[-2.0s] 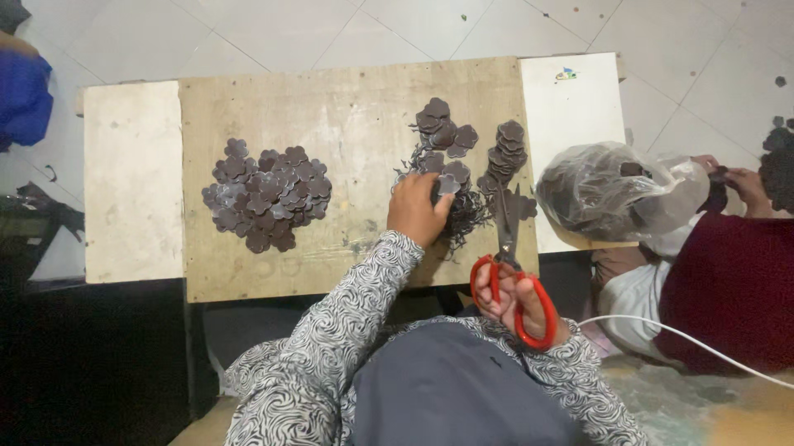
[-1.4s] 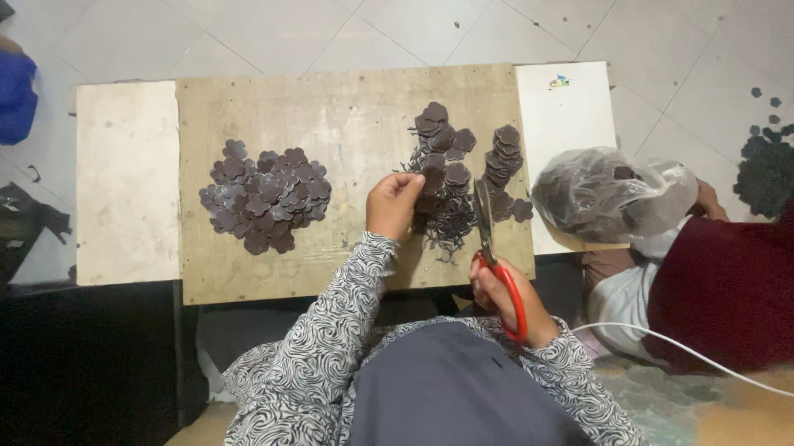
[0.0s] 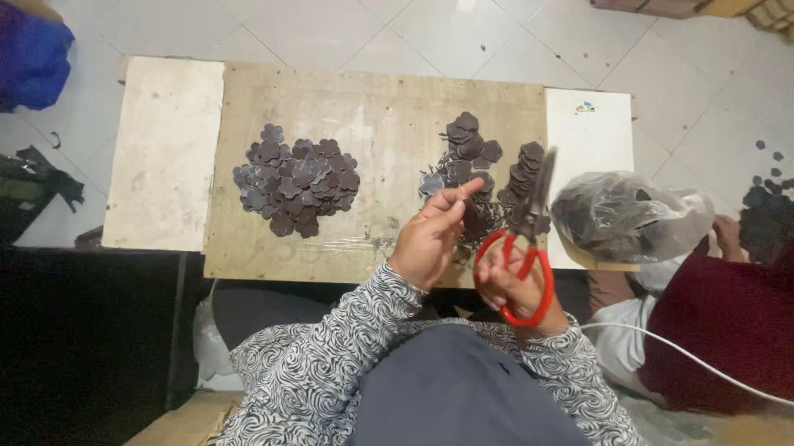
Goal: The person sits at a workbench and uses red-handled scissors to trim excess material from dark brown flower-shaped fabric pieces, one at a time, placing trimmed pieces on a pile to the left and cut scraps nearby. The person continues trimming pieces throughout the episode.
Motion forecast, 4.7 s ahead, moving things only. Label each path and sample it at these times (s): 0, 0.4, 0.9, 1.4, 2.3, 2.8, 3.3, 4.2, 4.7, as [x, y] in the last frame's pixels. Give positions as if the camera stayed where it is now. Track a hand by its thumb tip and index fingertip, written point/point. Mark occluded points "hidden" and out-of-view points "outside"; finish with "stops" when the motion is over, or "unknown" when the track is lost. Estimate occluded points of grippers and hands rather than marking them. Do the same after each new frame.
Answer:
red-handled scissors: [527, 227] [559, 209] [529, 251] [481, 269] [481, 268] [488, 268] [487, 273] [491, 267] [494, 230]
dark brown flower-shaped fabric piece: [469, 211] [485, 228] [461, 207] [459, 212] [464, 217] [467, 217] [463, 221] [470, 227] [472, 196]
left hand: [458, 202]/[466, 198] [467, 207]/[495, 216] [449, 209]/[460, 205] [451, 219]/[453, 216] [458, 225]/[458, 224] [460, 224]/[458, 221] [456, 225]/[455, 219] [473, 233]/[470, 230] [476, 199]/[474, 195]
right hand: [498, 272]/[497, 267] [503, 238]/[528, 237] [503, 279]/[495, 244] [482, 300]/[455, 275] [491, 298]/[456, 283] [495, 298]/[469, 297] [489, 302]/[479, 305] [503, 288]/[466, 295] [506, 246]/[468, 260]

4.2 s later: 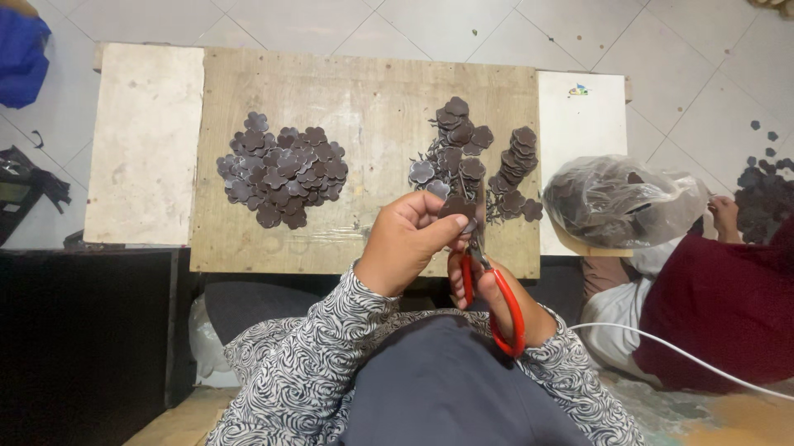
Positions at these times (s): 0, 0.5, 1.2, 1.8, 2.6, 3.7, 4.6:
red-handled scissors: [479, 254] [480, 216] [481, 227] [486, 229] [487, 240] [482, 241] [480, 245]
dark brown flower-shaped fabric piece: [457, 213] [458, 181] [460, 191] [461, 191] [455, 187] [450, 186] [450, 194]
left hand: [459, 219]/[457, 216] [461, 184]/[459, 180] [463, 195]/[459, 196] [458, 191]/[459, 192] [457, 188]/[458, 185] [453, 189]/[452, 178] [453, 199]/[442, 170]
right hand: [490, 275]/[454, 283] [492, 232]/[455, 248] [482, 242]/[463, 258] [490, 250]/[476, 269] [480, 252]/[473, 270] [478, 253]/[472, 272] [479, 259]/[475, 278]

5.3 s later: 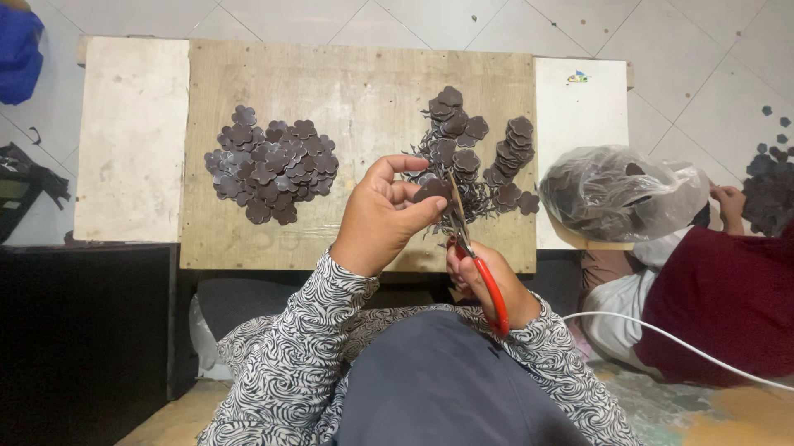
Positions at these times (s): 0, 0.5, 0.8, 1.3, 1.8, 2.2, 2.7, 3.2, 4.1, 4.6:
left hand: [440, 202]/[425, 164] [436, 199]/[416, 160] [435, 198]/[419, 161] [437, 202]/[422, 169] [440, 208]/[437, 200] [433, 206]/[432, 198] [444, 211]/[442, 209] [445, 205]/[442, 205] [445, 196]/[444, 198] [435, 197]/[436, 189]
right hand: [463, 259]/[457, 275] [462, 260]/[460, 276] [461, 260]/[458, 275] [462, 259]/[453, 271] [467, 267]/[443, 277] [463, 262]/[446, 274] [468, 259]/[439, 272] [460, 248]/[447, 265] [465, 249]/[456, 271] [464, 249]/[457, 273]

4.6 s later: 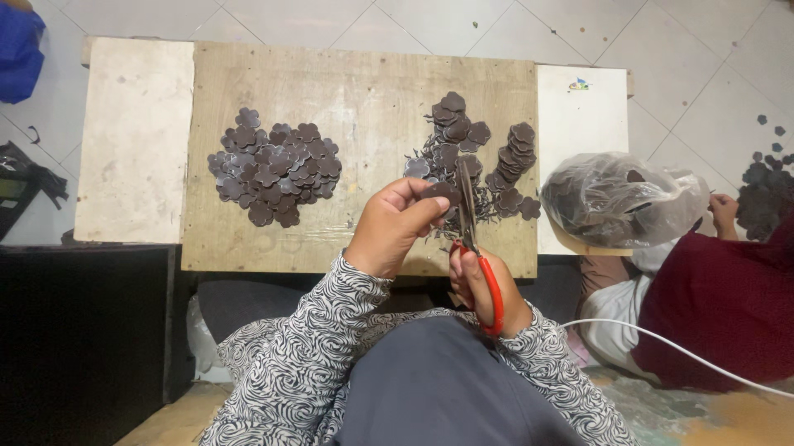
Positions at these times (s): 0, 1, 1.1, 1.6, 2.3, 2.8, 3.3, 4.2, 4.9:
left hand: [441, 202]/[442, 193] [436, 206]/[434, 209] [438, 207]/[435, 210] [442, 203]/[443, 203] [448, 211]/[453, 210] [443, 208]/[445, 209] [445, 210]/[443, 213] [447, 216]/[446, 210] [450, 218]/[452, 215]
right hand: [469, 253]/[461, 278] [465, 268]/[452, 280] [465, 267]/[454, 281] [471, 264]/[462, 282] [473, 266]/[463, 279] [471, 267]/[468, 283] [467, 271]/[457, 280] [471, 270]/[451, 277] [480, 274]/[449, 281]

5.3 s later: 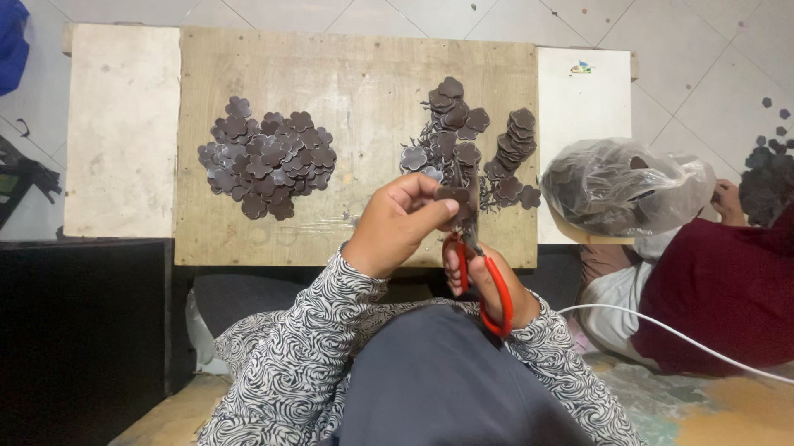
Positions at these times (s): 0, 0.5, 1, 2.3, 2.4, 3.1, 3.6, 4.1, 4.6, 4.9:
right hand: [479, 261]/[454, 271] [478, 251]/[460, 266] [481, 244]/[465, 262] [470, 254]/[455, 264] [469, 254]/[455, 266] [471, 258]/[453, 267] [466, 255]/[456, 267] [474, 252]/[460, 264] [473, 262]/[460, 270] [478, 265]/[467, 276]

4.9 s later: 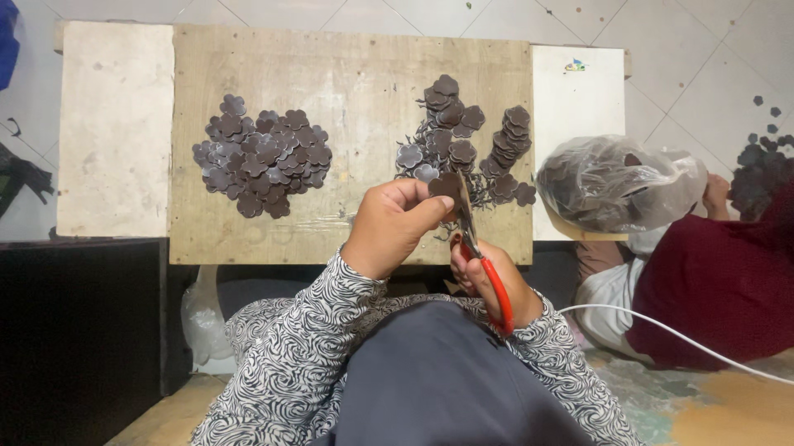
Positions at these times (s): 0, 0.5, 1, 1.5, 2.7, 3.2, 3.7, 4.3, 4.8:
red-handled scissors: [471, 242] [473, 241] [471, 239] [470, 241] [454, 257] [458, 260] [453, 261] [443, 260] [446, 256]
dark brown flower-shaped fabric piece: [445, 191] [451, 192] [452, 195] [453, 203] [432, 209] [441, 214] [433, 217] [424, 214] [430, 211]
left hand: [444, 203]/[446, 206] [450, 202]/[451, 208] [451, 207]/[450, 211] [455, 212]/[454, 209] [430, 216]/[432, 213] [440, 222]/[440, 217] [432, 222]/[431, 223] [422, 218]/[426, 214] [424, 215]/[427, 212]
right hand: [473, 261]/[463, 272] [475, 260]/[468, 274] [477, 261]/[461, 268] [479, 264]/[448, 259] [467, 288]/[430, 294] [466, 289]/[433, 298] [457, 287]/[426, 291] [453, 290]/[417, 289] [452, 285]/[418, 282]

